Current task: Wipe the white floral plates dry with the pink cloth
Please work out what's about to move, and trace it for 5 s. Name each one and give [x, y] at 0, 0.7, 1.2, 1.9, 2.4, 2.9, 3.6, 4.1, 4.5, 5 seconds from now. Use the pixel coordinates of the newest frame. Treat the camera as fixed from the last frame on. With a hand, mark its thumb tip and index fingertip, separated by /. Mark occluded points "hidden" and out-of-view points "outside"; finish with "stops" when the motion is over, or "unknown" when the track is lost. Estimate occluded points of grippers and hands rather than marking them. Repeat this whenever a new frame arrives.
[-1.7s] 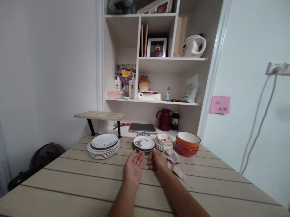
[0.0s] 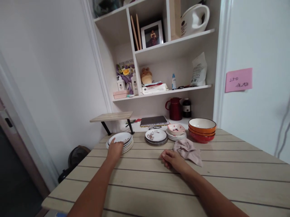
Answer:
white floral plate: [120, 138] [128, 138] [159, 151] [172, 150] [159, 147] [161, 149] [172, 156] [180, 161] [177, 159] [179, 161]
pink cloth: [188, 150] [188, 150] [188, 150] [188, 150] [186, 149] [190, 143] [165, 152] [166, 155] [177, 155] [179, 151]
left hand: [123, 145]/[124, 147] [131, 144]/[133, 145] [162, 170]/[168, 165] [169, 150]/[170, 145] [160, 154]/[153, 144] [161, 159]/[155, 147] [172, 165]/[169, 148] [173, 168]/[173, 152] [175, 165]/[172, 149] [176, 165]/[172, 150]
right hand: [161, 156]/[163, 159] [161, 152]/[159, 152] unknown

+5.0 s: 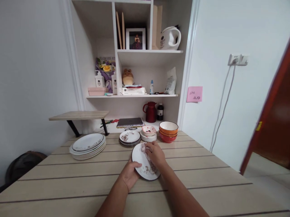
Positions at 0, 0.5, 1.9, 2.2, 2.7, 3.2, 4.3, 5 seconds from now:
white floral plate: [146, 161] [140, 154] [145, 161] [146, 163] [146, 159] [148, 163] [146, 159] [145, 162]
pink cloth: [148, 151] [131, 162] [145, 158] [141, 149] [145, 175] [153, 160] [145, 177] [145, 170]
left hand: [143, 165]/[142, 151] [128, 149]/[135, 150] [130, 150]/[145, 151] [132, 150]/[145, 150] [131, 150]/[147, 152] [138, 151]/[149, 153] [132, 150]/[145, 152] [130, 150]/[145, 150]
right hand: [148, 150]/[144, 147] [135, 171]/[127, 156] [150, 161]/[147, 157] [145, 151]/[142, 147] [151, 182]/[145, 177] [151, 152]/[150, 149] [150, 182]/[145, 178] [147, 171]/[146, 168]

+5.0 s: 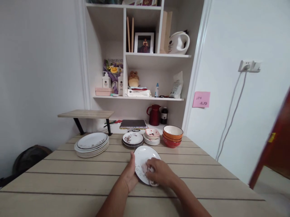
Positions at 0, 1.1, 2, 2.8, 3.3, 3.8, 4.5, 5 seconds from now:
pink cloth: [150, 173] [140, 166] [141, 177] [153, 152] [145, 171] [148, 172] [155, 162] [157, 171]
left hand: [134, 151]/[148, 153] [135, 151]/[150, 155] [137, 152]/[152, 158] [139, 153]/[152, 155] [135, 152]/[151, 155] [137, 152]/[153, 156] [135, 152]/[149, 155] [137, 152]/[151, 156]
right hand: [149, 174]/[149, 171] [143, 170]/[139, 165] [148, 182]/[142, 182] [156, 156]/[152, 151] [144, 179]/[139, 172] [156, 177]/[148, 173] [161, 163]/[156, 161] [159, 171]/[158, 172]

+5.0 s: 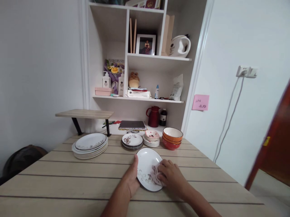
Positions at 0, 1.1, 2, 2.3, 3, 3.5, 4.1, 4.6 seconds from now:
white floral plate: [150, 170] [150, 167] [150, 168] [149, 166] [150, 169] [146, 167] [145, 157] [153, 174]
pink cloth: [157, 174] [155, 165] [156, 165] [149, 150] [149, 154] [153, 152] [155, 153] [156, 158]
left hand: [138, 155]/[151, 158] [136, 154]/[151, 157] [141, 155]/[150, 157] [143, 157]/[149, 156] [146, 161]/[147, 156] [137, 154]/[139, 151] [143, 160]/[139, 152] [144, 173]/[149, 163]
right hand: [160, 174]/[158, 175] [159, 166]/[155, 163] [161, 170]/[156, 166] [152, 153]/[149, 151] [153, 156]/[152, 153] [153, 154]/[156, 150] [156, 154]/[159, 150] [159, 163]/[154, 147]

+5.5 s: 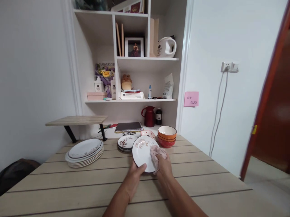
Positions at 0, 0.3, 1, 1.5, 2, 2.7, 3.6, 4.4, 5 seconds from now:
white floral plate: [146, 154] [143, 154] [139, 161] [143, 166] [145, 167] [134, 161] [140, 163] [143, 166] [146, 167]
pink cloth: [158, 156] [154, 157] [149, 158] [151, 153] [162, 145] [136, 164] [147, 158] [144, 154] [138, 164]
left hand: [145, 163]/[141, 150] [140, 159]/[135, 150] [136, 160]/[131, 154] [139, 165]/[138, 158] [139, 167]/[139, 159] [132, 167]/[131, 154] [135, 159]/[134, 154] [134, 157]/[138, 155] [130, 155]/[141, 155]
right hand: [155, 153]/[160, 150] [152, 155]/[156, 151] [149, 161]/[150, 152] [152, 157]/[155, 143] [162, 148]/[162, 138] [143, 172]/[135, 162] [151, 160]/[146, 156] [148, 156]/[146, 154] [140, 168]/[136, 165]

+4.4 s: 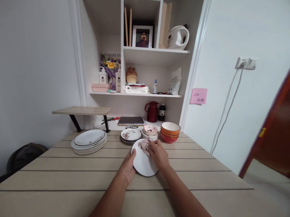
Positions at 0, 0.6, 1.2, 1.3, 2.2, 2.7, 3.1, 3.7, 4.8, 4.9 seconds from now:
pink cloth: [146, 147] [140, 155] [151, 157] [145, 165] [149, 162] [143, 150] [154, 157] [144, 166] [155, 161] [152, 167]
left hand: [137, 149]/[141, 147] [133, 147]/[144, 147] [131, 147]/[141, 146] [130, 146]/[141, 146] [130, 147]/[140, 146] [136, 147]/[145, 147] [133, 147]/[140, 147] stops
right hand: [150, 149]/[148, 147] [142, 160]/[138, 156] [155, 160]/[150, 155] [149, 167]/[143, 162] [154, 166]/[148, 160] [145, 151]/[144, 147] [157, 158]/[153, 152] [147, 168]/[143, 165] [157, 160]/[153, 154] [154, 168]/[148, 162]

